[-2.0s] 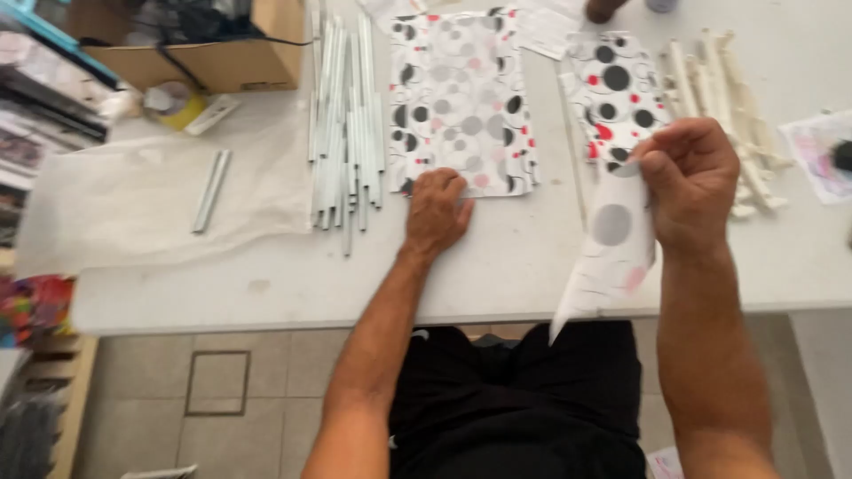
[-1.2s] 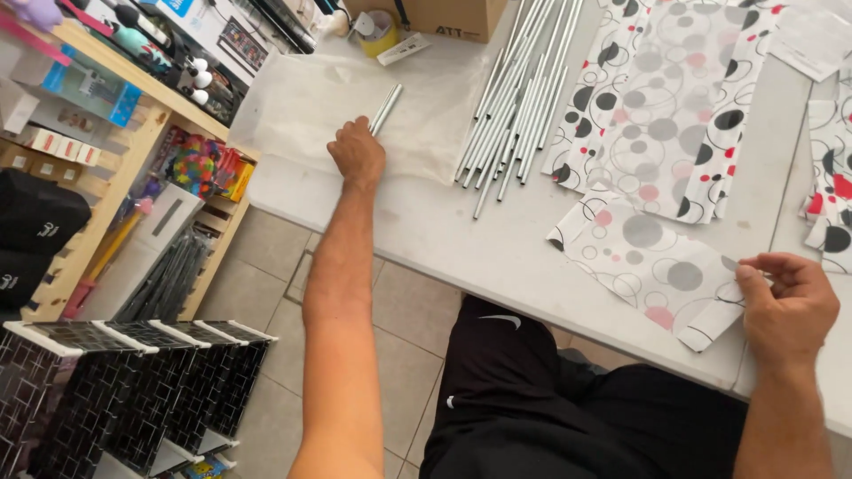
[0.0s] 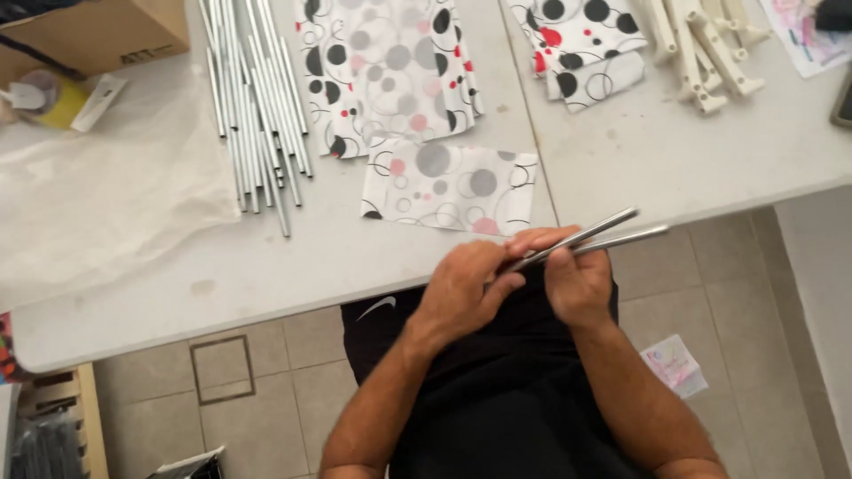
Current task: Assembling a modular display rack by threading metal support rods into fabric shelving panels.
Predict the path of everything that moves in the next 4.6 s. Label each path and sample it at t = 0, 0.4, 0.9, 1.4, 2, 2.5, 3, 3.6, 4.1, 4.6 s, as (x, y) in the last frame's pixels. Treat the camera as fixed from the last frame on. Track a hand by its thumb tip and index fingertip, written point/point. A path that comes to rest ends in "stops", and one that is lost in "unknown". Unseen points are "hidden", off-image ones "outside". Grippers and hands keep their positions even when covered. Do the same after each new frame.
small circle-patterned fabric panel: (450, 188) (435, 186) (425, 223) (451, 222) (419, 216) (417, 220) (411, 233) stops
short silver metal rod: (572, 241) (597, 224) (577, 208) (554, 206) (581, 186) (561, 185) (548, 205) (525, 218) stops
short silver metal rod: (599, 245) (623, 234) (600, 211) (564, 205) (592, 186) (575, 186) (568, 204) (552, 218) stops
left hand: (524, 278)/(514, 261) (516, 203)/(526, 152) (503, 202)/(487, 156) (446, 172)/(461, 141) (496, 183)/(508, 193) (504, 188)/(507, 199) (481, 190)/(480, 196) (518, 228)/(488, 194) stops
right hand: (561, 249)/(531, 249) (591, 240)/(575, 230) (569, 228)/(565, 218) (538, 226)/(546, 216) (574, 204)/(565, 199) (560, 203)/(547, 201) (549, 212)/(548, 224) (534, 218)/(533, 217) stops

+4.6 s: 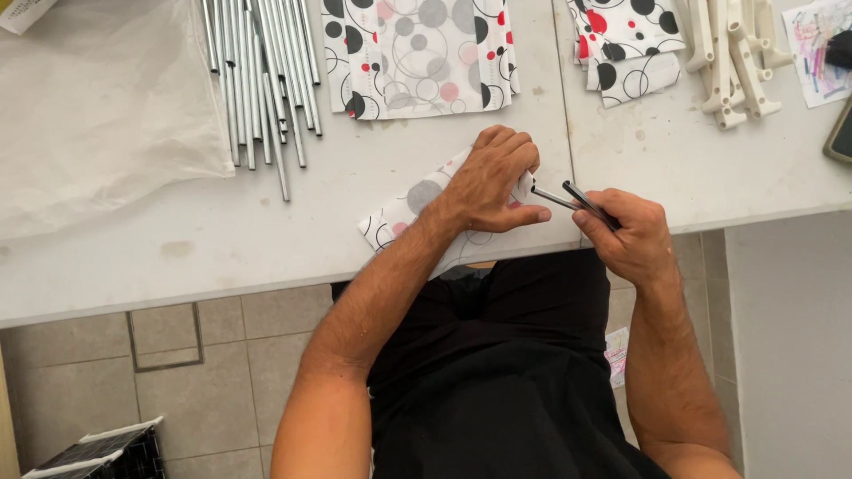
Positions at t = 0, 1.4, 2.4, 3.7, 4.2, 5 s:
small circle-patterned fabric panel: (430, 208) (431, 206) (470, 235) (414, 104) stops
short silver metal rod: (564, 204) (570, 193) (564, 173) (451, 32) stops
short silver metal rod: (591, 206) (592, 194) (610, 170) (542, 182) (504, 214) (474, 217)
left hand: (555, 213)/(525, 179) (537, 177)/(541, 178) (525, 157)/(537, 163) (433, 200)/(433, 184) (437, 195)/(429, 193) (434, 189)/(427, 193)
right hand: (571, 205)/(572, 206) (581, 202)/(589, 200) (598, 178)/(604, 186) (555, 208)/(535, 182) (516, 231)/(499, 203) (487, 232)/(470, 212)

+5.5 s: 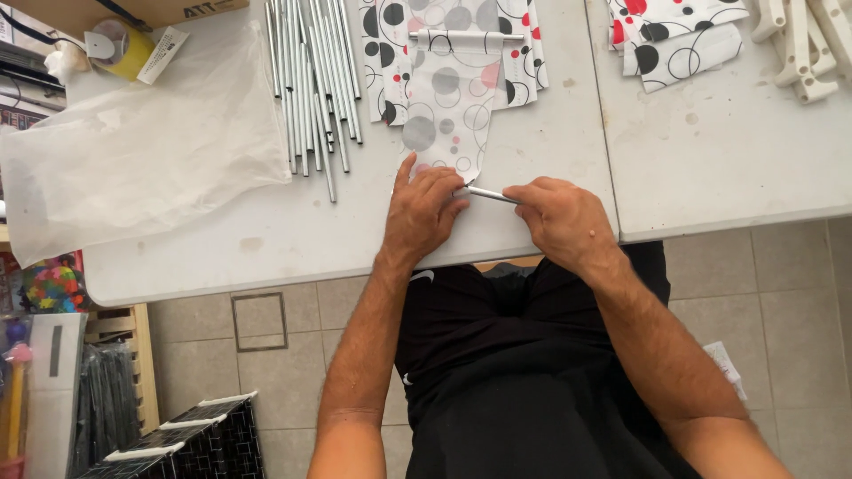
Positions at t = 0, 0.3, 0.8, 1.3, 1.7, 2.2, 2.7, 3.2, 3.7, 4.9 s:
small circle-patterned fabric panel: (446, 112) (444, 116) (441, 121) (446, 121) (434, 107) (174, 104) (196, 150) stops
short silver metal rod: (466, 36) (466, 36) (466, 36) (466, 36) (459, 50) (309, 66) (189, 79) stops
short silver metal rod: (503, 198) (502, 201) (502, 201) (433, 196) (420, 182) (172, 167) (212, 216) stops
small circle-patterned fabric panel: hidden hidden hidden hidden hidden hidden hidden hidden (676, 13) (488, 170)
left hand: (470, 196)/(462, 187) (468, 196)/(466, 188) (471, 201)/(466, 192) (475, 202)/(467, 197) (445, 186)/(443, 189) (184, 152)/(195, 158) (260, 190)/(268, 173) (501, 159)/(495, 134) (501, 162)/(491, 132) (344, 126)/(324, 115)
right hand: (519, 206)/(505, 194) (518, 204)/(509, 196) (518, 204)/(519, 190) (479, 205)/(474, 197) (513, 210)/(514, 187) (501, 216)/(501, 205) (496, 217)/(497, 204) (581, 135)/(584, 117) (664, 26)/(659, 18) (572, 137)/(586, 115)

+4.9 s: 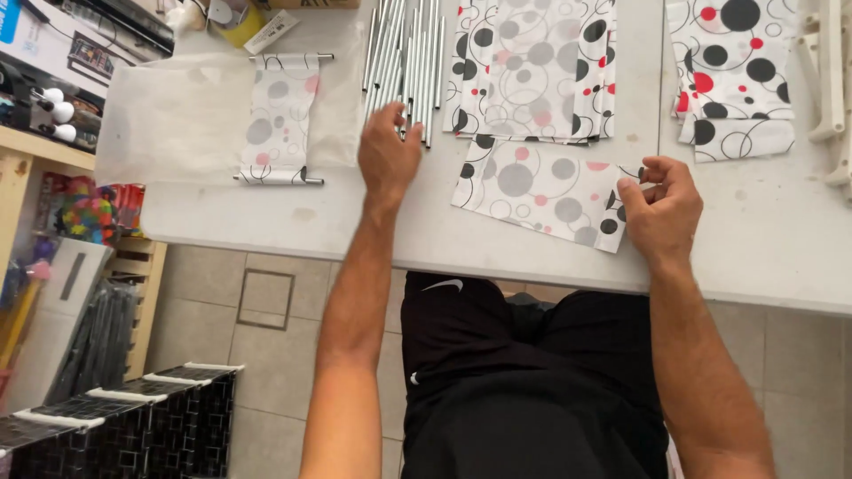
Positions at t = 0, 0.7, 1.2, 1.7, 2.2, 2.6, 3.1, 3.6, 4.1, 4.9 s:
small circle-patterned fabric panel: (546, 190) (537, 194) (538, 190) (538, 190) (528, 250) (573, 255) (572, 263) (576, 256) (555, 240) (562, 259)
silver metal rod: hidden (409, 104) (410, 107) (653, 198) (702, 234) (673, 223) (662, 212) (646, 204) (632, 217) (620, 233)
silver metal rod: hidden hidden hidden (644, 216) (713, 256) (694, 241) (683, 232) (658, 221) (666, 237) (656, 248)
left hand: (419, 125)/(404, 111) (396, 152)/(393, 151) (388, 157)/(389, 163) (594, 266)/(578, 265) (586, 255)/(588, 220) (599, 212)/(603, 207) (591, 211)/(591, 212) (603, 213)/(603, 197) (573, 175)/(583, 183) (581, 255)/(578, 213)
right hand: (627, 180)/(643, 163) (617, 191)/(630, 176) (624, 187)/(644, 169) (638, 219)/(614, 211) (699, 255)/(684, 246) (676, 248)/(662, 240) (666, 241)/(655, 233) (652, 228)/(623, 233) (647, 236)/(642, 238) (637, 241)/(629, 229)

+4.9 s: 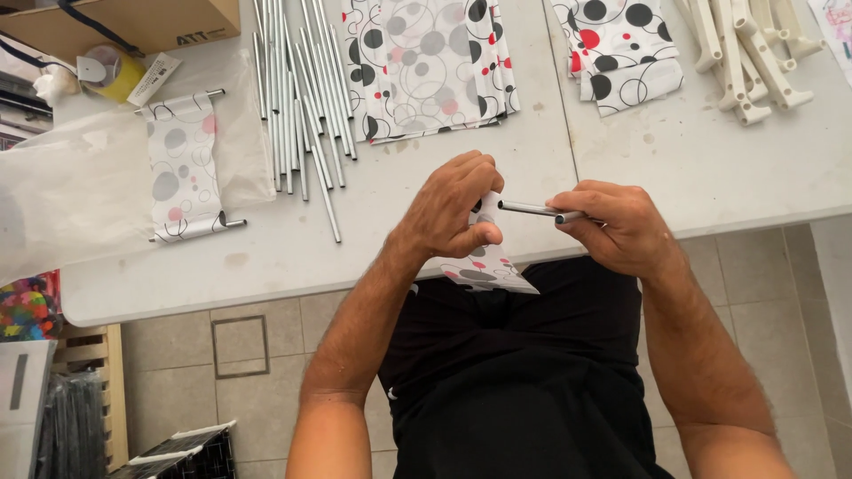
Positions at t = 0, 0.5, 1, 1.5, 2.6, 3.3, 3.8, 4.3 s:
small circle-patterned fabric panel: (485, 253) (480, 259) (479, 262) (469, 258) (476, 246) (463, 249) (477, 246) (485, 246)
silver metal rod: (575, 217) (576, 217) (575, 216) (573, 218) (583, 218) (623, 206) (628, 208) (587, 225)
left hand: (503, 244)/(497, 199) (504, 243)/(494, 201) (503, 241)/(493, 201) (503, 216)/(494, 203) (500, 198)/(491, 207) (496, 207)/(498, 217) (504, 210)/(502, 213) (511, 195)/(493, 199)
right hand: (556, 214)/(546, 204) (558, 215)/(550, 205) (556, 215)/(548, 206) (562, 211)/(556, 196) (576, 194)/(567, 197) (568, 200)/(572, 199) (572, 201)/(578, 200) (576, 205)/(576, 197)

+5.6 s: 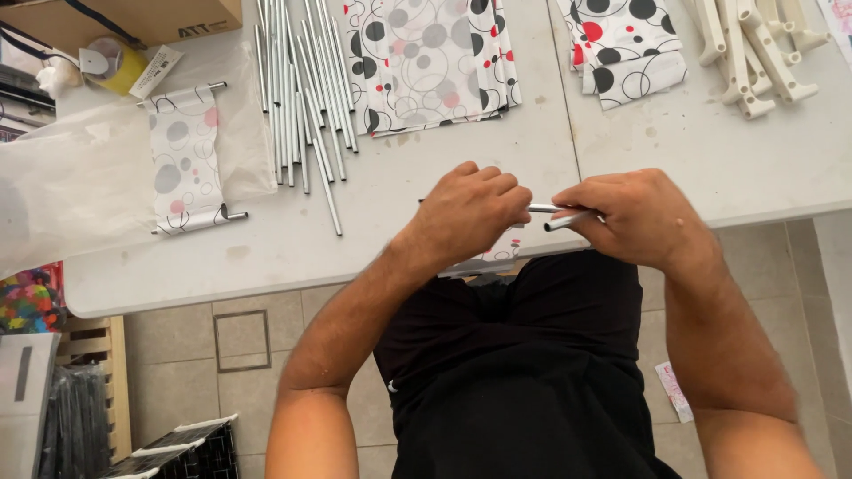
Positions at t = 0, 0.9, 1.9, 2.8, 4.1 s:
small circle-patterned fabric panel: (490, 247) (461, 218) (439, 121) stops
silver metal rod: (530, 208) (465, 140) (451, 53) stops
silver metal rod: (575, 218) (580, 186) (529, 204) (478, 197) (476, 207)
left hand: (529, 216)/(509, 213) (518, 155)/(517, 153) (455, 199)/(456, 192) (445, 193)/(449, 185) (449, 193)/(450, 186)
right hand: (559, 215)/(557, 205) (557, 189)/(565, 171) (535, 205)/(522, 198) (477, 193)/(469, 175) (482, 220)/(469, 196)

